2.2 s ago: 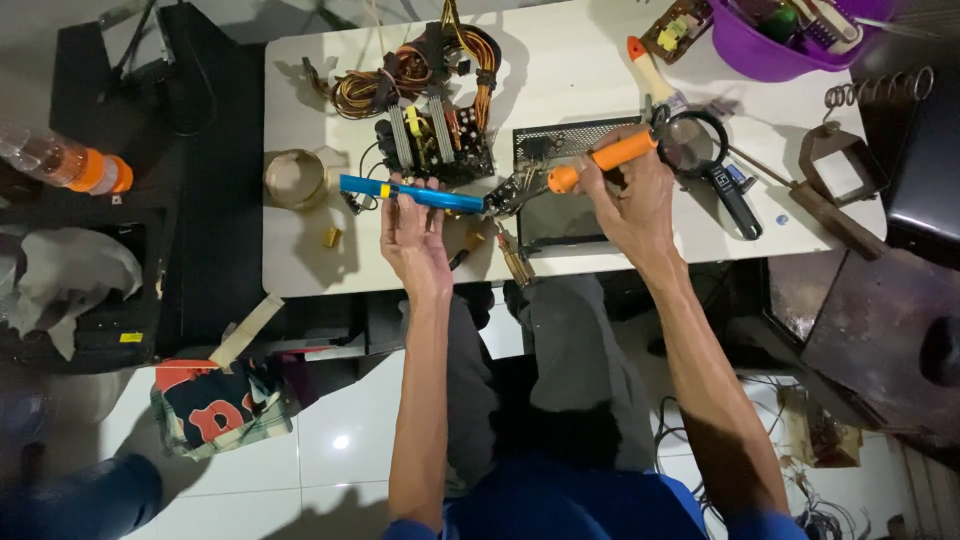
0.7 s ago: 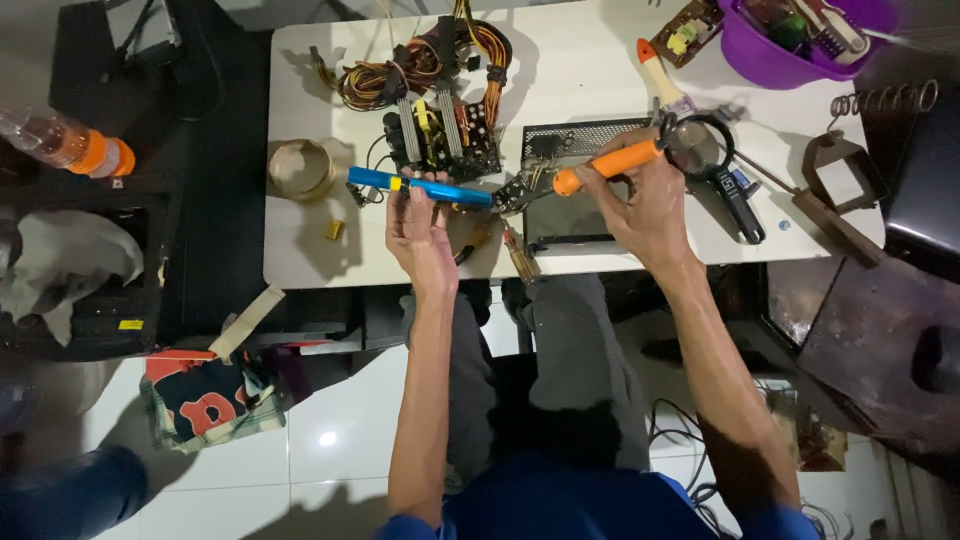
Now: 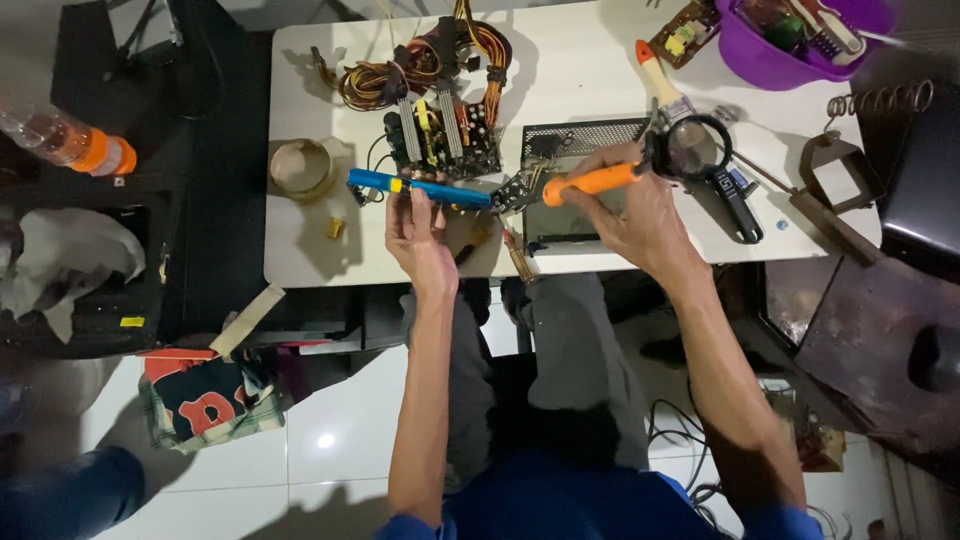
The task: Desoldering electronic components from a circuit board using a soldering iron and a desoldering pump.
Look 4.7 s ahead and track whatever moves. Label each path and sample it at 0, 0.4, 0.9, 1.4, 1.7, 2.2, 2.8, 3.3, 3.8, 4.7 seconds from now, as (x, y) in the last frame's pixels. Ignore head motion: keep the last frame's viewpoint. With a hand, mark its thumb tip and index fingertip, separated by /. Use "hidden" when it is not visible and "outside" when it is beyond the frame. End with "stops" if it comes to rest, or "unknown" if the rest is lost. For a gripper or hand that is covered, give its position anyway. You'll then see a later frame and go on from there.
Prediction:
orange soldering iron: (585, 183) (597, 165) (599, 173) (606, 182) (603, 180) stops
blue desoldering pump: (422, 187) (423, 188) (418, 224) (413, 239) (415, 231) (419, 230) (425, 230) (437, 232) (443, 233) (451, 237)
left hand: (418, 192)/(406, 179) (421, 186)/(405, 169) (424, 225)/(405, 207) (418, 242)/(398, 222) (418, 238)/(398, 219) (422, 233)/(403, 214) (430, 233)/(412, 221) (450, 234)/(431, 223) (461, 234)/(440, 222) (467, 238)/(446, 227)
right hand: (571, 190)/(589, 172) (580, 164)/(604, 153) (586, 167)/(608, 161) (592, 178)/(603, 170) (589, 175)/(604, 170) (583, 174)/(607, 166) (576, 181)/(593, 174) stops

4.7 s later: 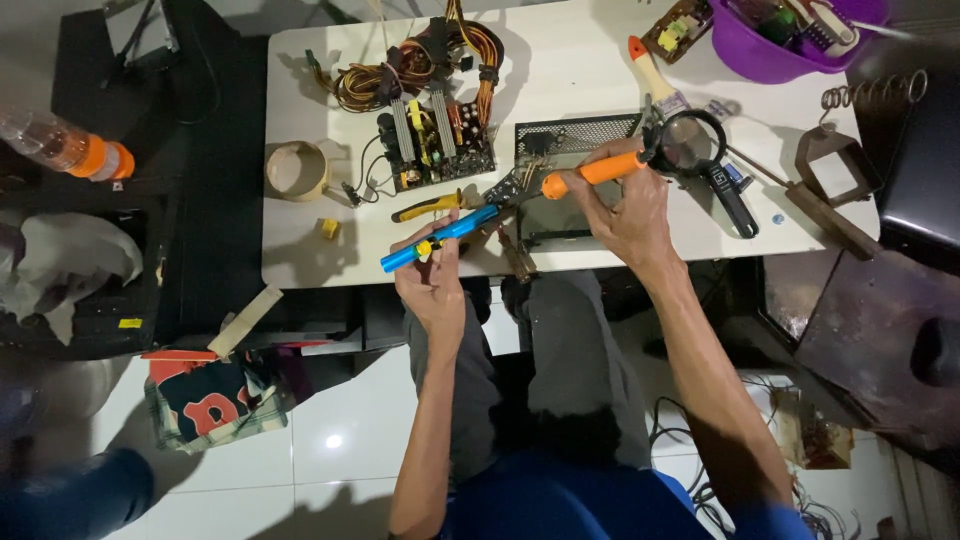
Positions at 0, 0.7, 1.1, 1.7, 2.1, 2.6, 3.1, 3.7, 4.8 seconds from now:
orange soldering iron: (585, 175) (585, 175) (583, 175) (615, 164) (609, 165) (609, 163) (611, 161) (625, 154) (623, 160)
blue desoldering pump: (441, 237) (445, 238) (449, 239) (338, 283) (304, 368) (326, 366) (357, 290) (475, 183) (469, 178)
left hand: (457, 238)/(436, 227) (465, 238)/(443, 229) (467, 239)/(443, 237) (306, 287)/(320, 272) (243, 386)/(315, 383) (301, 359)/(325, 376) (403, 283)/(386, 283) (486, 222)/(470, 204) (473, 199)/(469, 179)
right hand: (565, 172)/(578, 171) (567, 172)/(584, 169) (566, 177)/(581, 168) (611, 154)/(633, 149) (598, 155)/(621, 150) (591, 156)/(620, 149) (596, 157)/(621, 149) (619, 144)/(639, 139) (611, 152)/(634, 145)

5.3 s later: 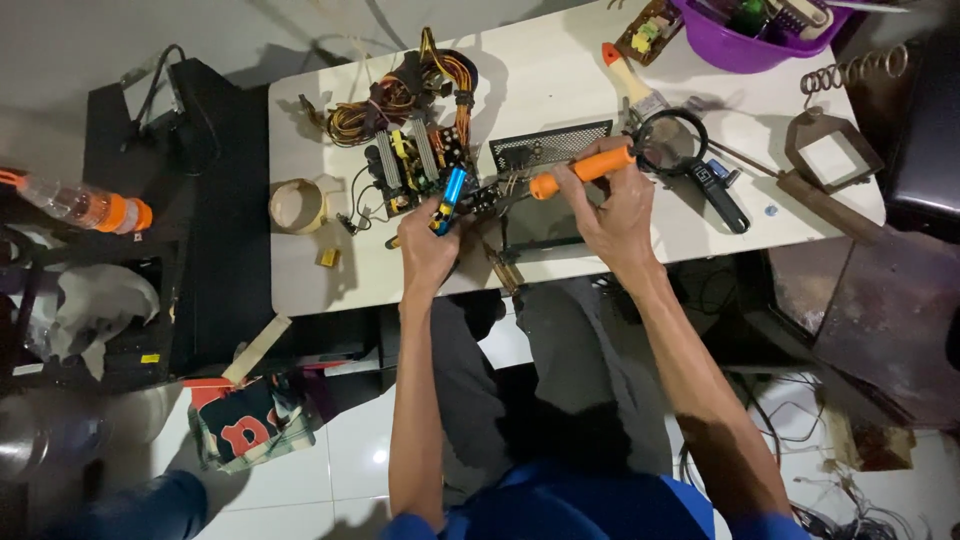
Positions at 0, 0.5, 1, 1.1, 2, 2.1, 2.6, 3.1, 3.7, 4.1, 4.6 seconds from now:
blue desoldering pump: (449, 201) (347, 462) (408, 260) (414, 256) (421, 257) (422, 253) (416, 220) (404, 229) (381, 234) stops
left hand: (467, 215)/(458, 198) (284, 468)/(297, 487) (377, 225)/(386, 265) (393, 226)/(395, 237) (405, 223)/(407, 243) (420, 224)/(422, 207) (410, 220)/(413, 201) (400, 258)/(392, 226) (383, 246)/(381, 215) (411, 241)/(401, 218) (389, 265)/(392, 250)

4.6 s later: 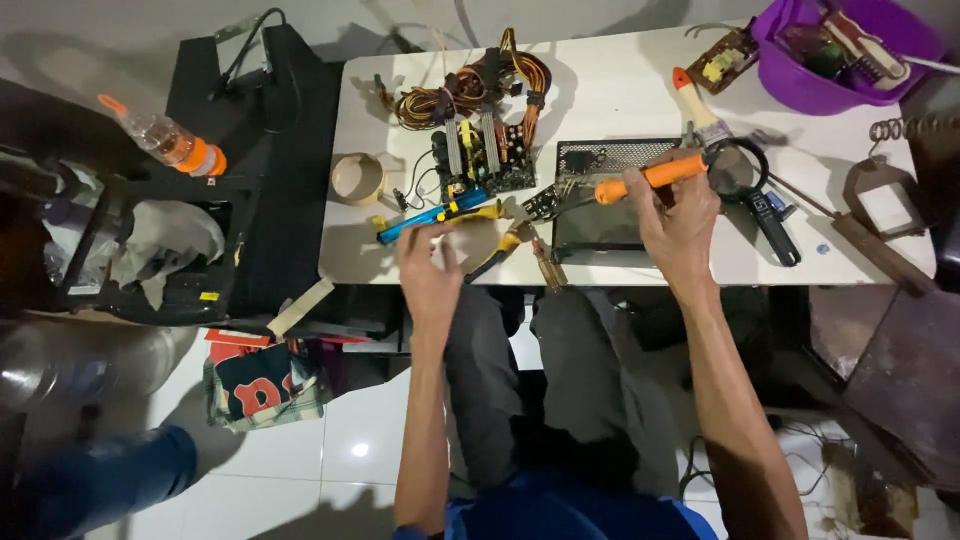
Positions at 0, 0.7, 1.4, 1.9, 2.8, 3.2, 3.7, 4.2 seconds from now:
orange soldering iron: (643, 179) (645, 179) (647, 177) (657, 176) (634, 203) stops
left hand: (443, 246)/(451, 230) (525, 229)/(511, 211) (529, 217)/(514, 219) (521, 216)/(520, 203) (527, 213)/(520, 195) stops
right hand: (630, 174)/(653, 168) (632, 171)/(655, 166) (634, 171)/(656, 165) (646, 168)/(665, 157) (612, 202)/(624, 196) (612, 202)/(624, 196) (605, 204)/(621, 195) (613, 203)/(622, 195)

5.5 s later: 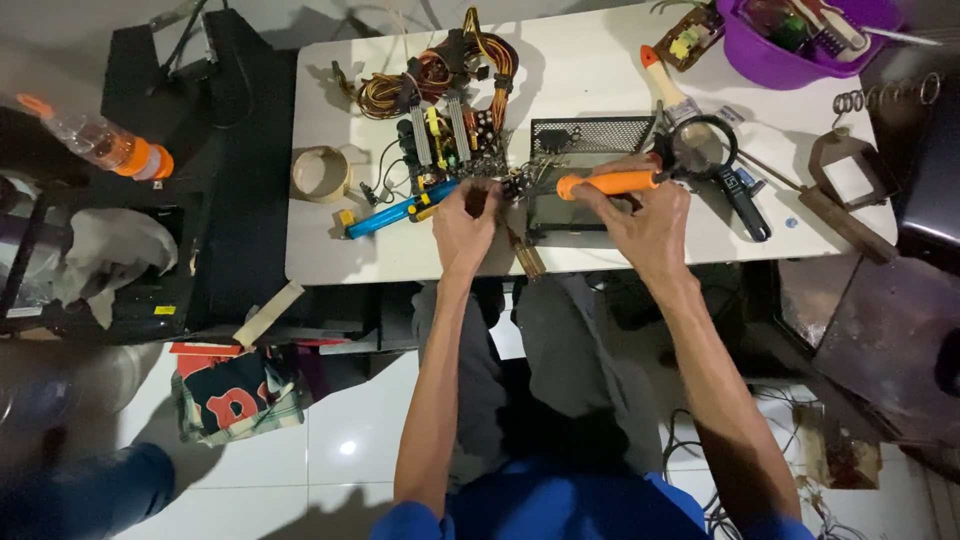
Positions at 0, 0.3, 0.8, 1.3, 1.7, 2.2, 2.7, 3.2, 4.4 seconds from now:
orange soldering iron: (600, 185) (595, 206) (642, 181) (642, 165) (630, 170) (644, 184) (714, 191) (672, 147) (656, 152)
small black circuit board with wires: (510, 186) (510, 184) (516, 183) (514, 181) (508, 177) (518, 169) (517, 177) (512, 172) (513, 167)
left hand: (498, 184)/(495, 189) (495, 185)/(497, 185) (492, 182)/(492, 183) (508, 201)/(493, 182) (514, 193)/(492, 182) (521, 179)/(506, 171) (496, 185)/(501, 163) (491, 177)/(496, 157) (500, 176)/(506, 156)
right hand: (579, 188)/(594, 182) (574, 211)/(580, 194) (622, 174)/(632, 168) (626, 168)/(633, 147) (617, 171)/(621, 149) (632, 184)/(634, 167) (693, 193)/(712, 173) (659, 145)/(650, 141) (638, 155)/(640, 151)

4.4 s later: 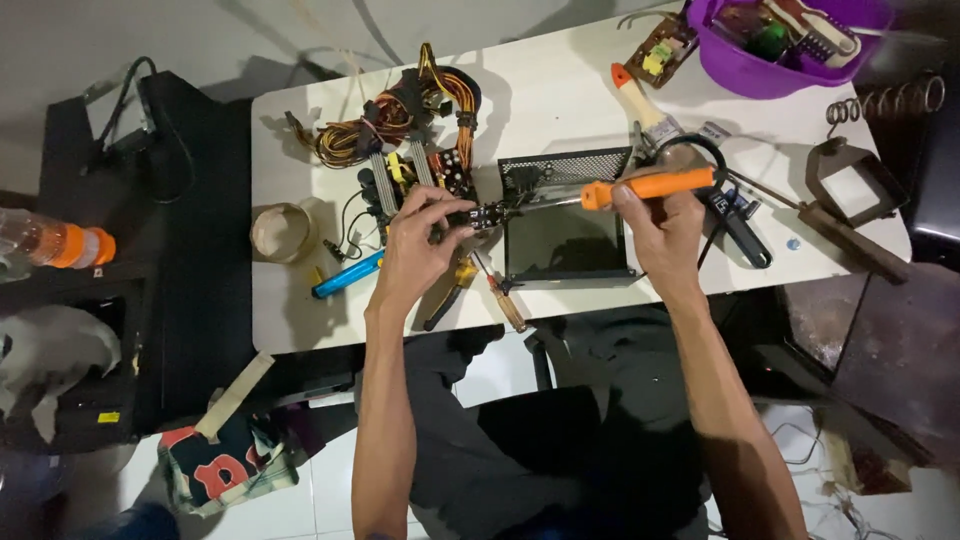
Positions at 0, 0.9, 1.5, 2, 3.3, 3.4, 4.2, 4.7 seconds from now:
orange soldering iron: (638, 187) (615, 204) (615, 204) (610, 211) (667, 193) (682, 191) (729, 180) (657, 196)
right hand: (619, 192)/(621, 188) (593, 206)/(599, 195) (590, 205)/(598, 194) (585, 220)/(599, 201) (644, 190)/(654, 177) (666, 186)/(673, 172) (724, 172)/(721, 165) (630, 194)/(642, 183)

